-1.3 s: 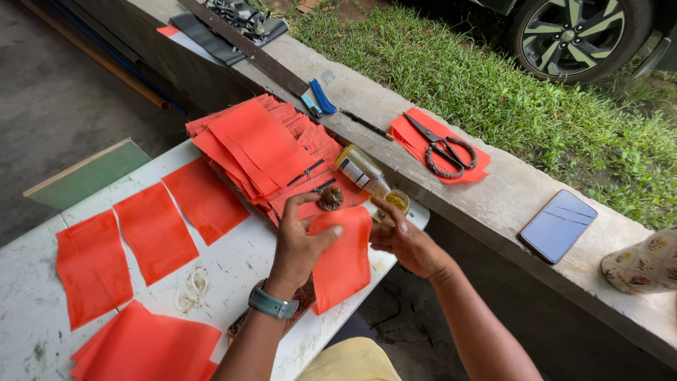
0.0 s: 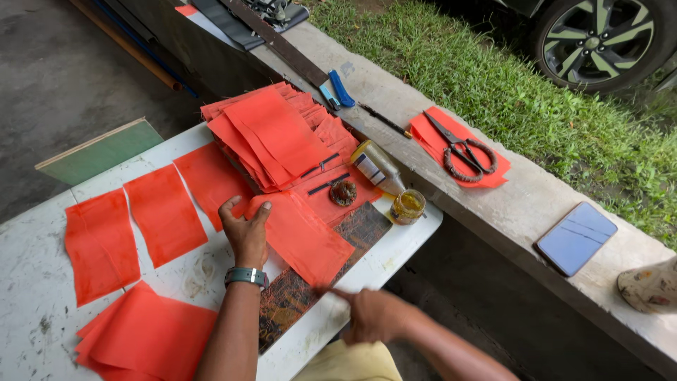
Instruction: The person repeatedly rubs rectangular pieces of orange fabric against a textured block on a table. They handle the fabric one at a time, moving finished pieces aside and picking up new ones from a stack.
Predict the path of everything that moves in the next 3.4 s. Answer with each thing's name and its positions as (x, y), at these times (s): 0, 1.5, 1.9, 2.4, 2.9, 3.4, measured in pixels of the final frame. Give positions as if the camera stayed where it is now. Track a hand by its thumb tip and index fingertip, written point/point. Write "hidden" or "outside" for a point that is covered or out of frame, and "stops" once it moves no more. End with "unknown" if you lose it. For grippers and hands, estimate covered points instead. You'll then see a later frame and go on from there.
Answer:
orange fabric piece: (303, 238) (305, 239) (292, 256) (134, 313) (38, 337) (31, 292)
left hand: (267, 202)/(239, 194) (271, 203)/(237, 189) (272, 245)/(236, 224) (94, 323)/(18, 298) outside outside
right hand: (354, 324)/(329, 265) (356, 296)/(341, 264) (366, 282)/(353, 222) (366, 279)/(352, 220) stops

